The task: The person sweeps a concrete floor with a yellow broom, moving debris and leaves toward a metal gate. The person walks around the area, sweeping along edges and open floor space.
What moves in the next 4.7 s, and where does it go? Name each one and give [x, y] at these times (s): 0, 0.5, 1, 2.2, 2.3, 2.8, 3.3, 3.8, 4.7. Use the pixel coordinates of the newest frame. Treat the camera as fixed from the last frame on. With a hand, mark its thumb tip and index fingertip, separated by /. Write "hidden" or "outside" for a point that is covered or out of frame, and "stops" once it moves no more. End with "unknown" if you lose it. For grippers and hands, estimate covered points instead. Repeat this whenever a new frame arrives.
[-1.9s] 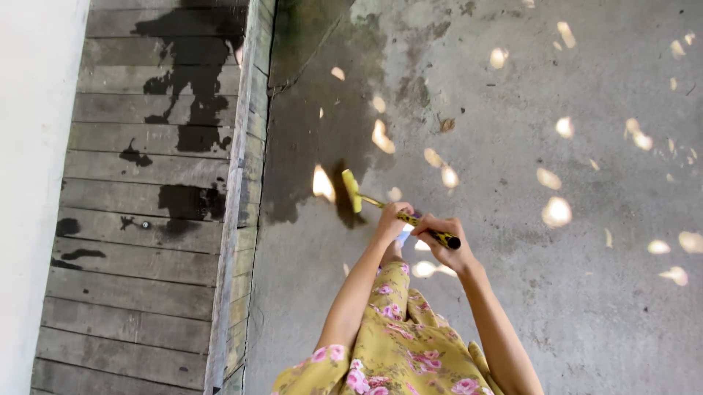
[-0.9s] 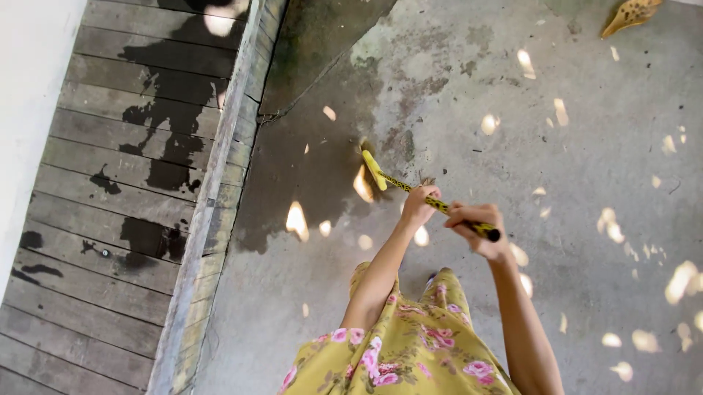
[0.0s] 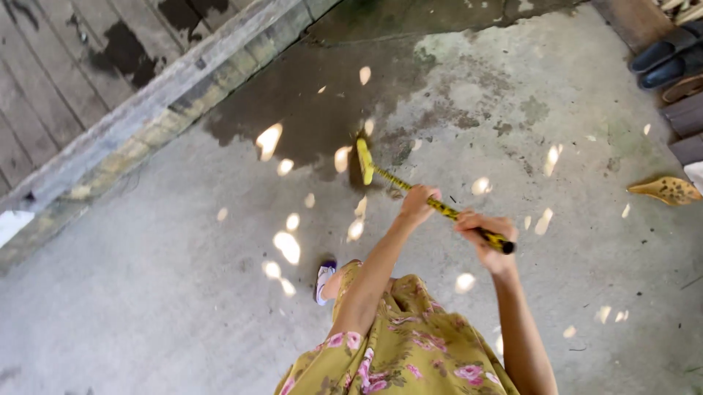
yellow broom with black-patterned handle: [404, 187] [335, 272] [374, 270] outside outside outside outside outside outside
left hand: [439, 198]/[436, 204] [370, 263]/[368, 256] [419, 255]/[415, 258] [428, 373]/[433, 371] outside/[416, 387] [457, 375]/[463, 374] outside outside outside
right hand: [459, 229]/[460, 231] [409, 264]/[408, 264] [425, 331]/[428, 335] outside outside outside outside outside outside

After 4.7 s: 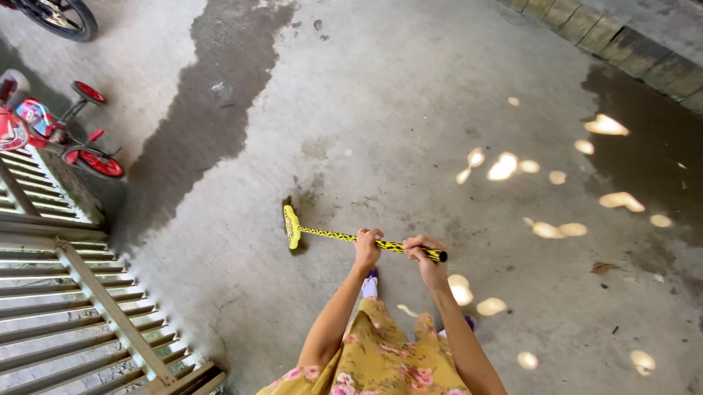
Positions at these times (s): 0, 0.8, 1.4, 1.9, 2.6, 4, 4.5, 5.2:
yellow broom with black-patterned handle: [351, 238] [331, 100] [357, 62] outside outside outside outside outside
left hand: [381, 240]/[384, 236] [374, 133]/[379, 111] [391, 96]/[399, 82] [354, 32]/[361, 14] [340, 6]/outside outside outside outside
right hand: [405, 247]/[403, 247] [391, 95]/[392, 98] [377, 38]/[371, 37] outside outside outside outside outside

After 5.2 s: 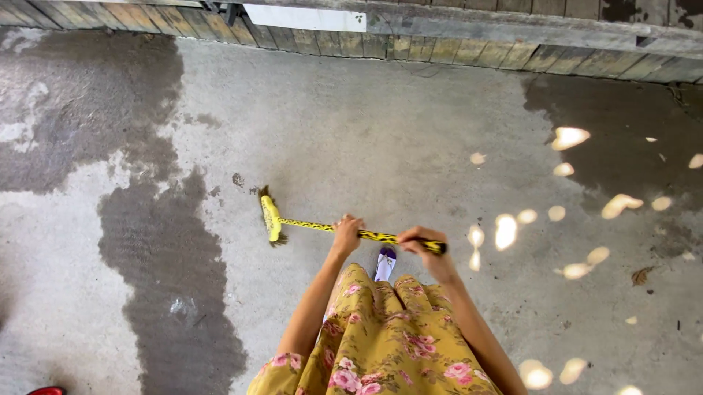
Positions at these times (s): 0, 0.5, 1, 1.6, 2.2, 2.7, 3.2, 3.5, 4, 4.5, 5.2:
yellow broom with black-patterned handle: [332, 228] [462, 208] [373, 220] [526, 226] [479, 179] outside [648, 185] outside outside outside outside
left hand: [355, 235]/[364, 228] [479, 229]/[489, 227] [392, 228]/[400, 221] [526, 250]/[527, 254] [469, 202]/[479, 204] [687, 233]/[689, 234] [615, 210]/[618, 214] outside outside outside outside
right hand: [399, 242]/[397, 241] [493, 254]/[491, 261] [444, 239]/[442, 239] [540, 281]/[534, 289] [557, 221]/[555, 219] outside outside outside outside outside outside

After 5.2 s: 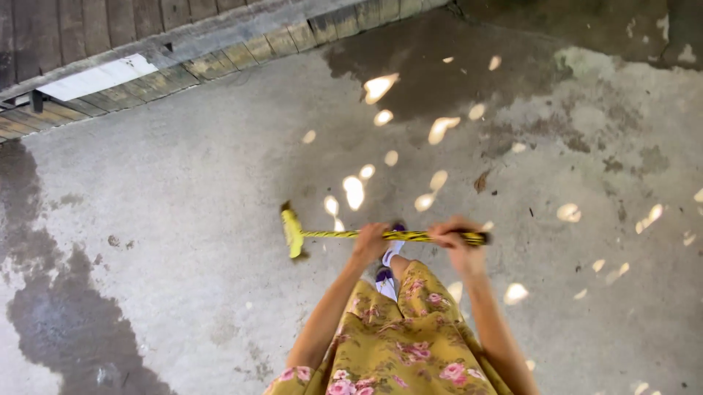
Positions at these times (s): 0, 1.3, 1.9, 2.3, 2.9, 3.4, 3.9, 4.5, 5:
yellow broom with black-patterned handle: [354, 234] [555, 285] outside [679, 213] outside outside outside outside outside
small brown dry leaf: [481, 181] [481, 181] outside [633, 96] stops
left hand: [386, 241]/[390, 229] [549, 281]/[556, 274] outside [656, 222]/[659, 223] outside outside outside outside outside
right hand: [436, 235]/[436, 236] [673, 296]/[673, 295] outside outside outside outside outside outside outside

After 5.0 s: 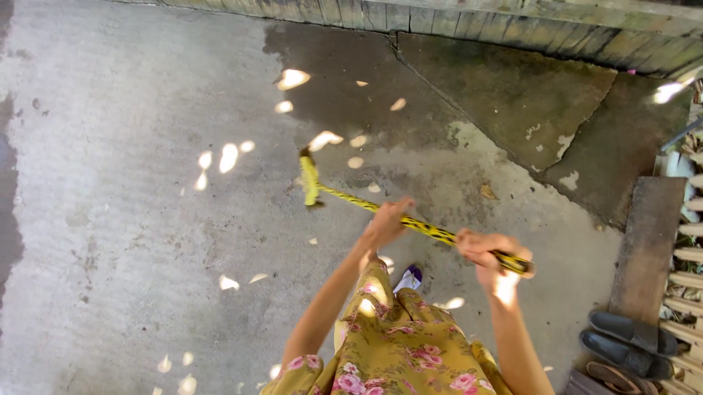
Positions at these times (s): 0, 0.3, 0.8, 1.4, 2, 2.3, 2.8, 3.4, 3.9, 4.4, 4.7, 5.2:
yellow broom with black-patterned handle: [376, 208] [316, 165] [390, 101] [375, 118] [437, 150] [511, 189] [576, 223] [589, 251] [559, 277] [676, 299] outside [629, 323]
left hand: [407, 226]/[414, 210] [340, 180]/[348, 167] [422, 137]/[424, 128] [400, 148]/[410, 138] [453, 181]/[454, 178] [521, 216]/[520, 213] [582, 254]/[576, 250] [596, 274]/[588, 276] [556, 298]/[555, 293] [663, 308]/[665, 307] outside [618, 316]/[626, 307]
right hand: [466, 251]/[466, 252] [366, 176]/[364, 174] [454, 106]/[452, 108] [418, 132]/[416, 127] [527, 176]/[530, 173] [590, 230]/[592, 229] outside [660, 309]/[662, 313] outside outside outside outside

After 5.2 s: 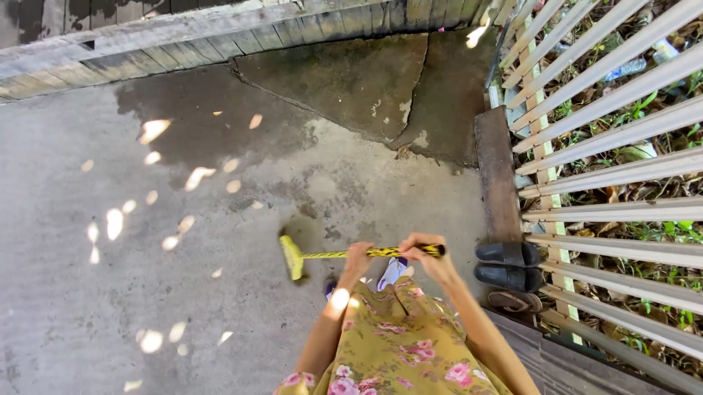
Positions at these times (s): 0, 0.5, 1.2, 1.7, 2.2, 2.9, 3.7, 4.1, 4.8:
yellow broom with black-patterned handle: [345, 255] [415, 193] [389, 217] [371, 162] [251, 150] [269, 96] [362, 56] [374, 128] [455, 90]
left hand: [377, 250]/[379, 240] [445, 204]/[446, 208] [423, 224]/[423, 220] [409, 182]/[411, 180] [288, 169]/[290, 162] [319, 135]/[316, 129] [404, 97]/[398, 94] [396, 151]/[398, 147] [479, 125]/[479, 122]
right hand: [400, 251]/[401, 251] [464, 249]/[468, 254] [424, 234]/[430, 242] [418, 205]/[426, 218] [284, 139]/[282, 138] [306, 71]/[312, 77] [411, 58]/[414, 68] [437, 104]/[437, 105] [565, 78]/[565, 86]

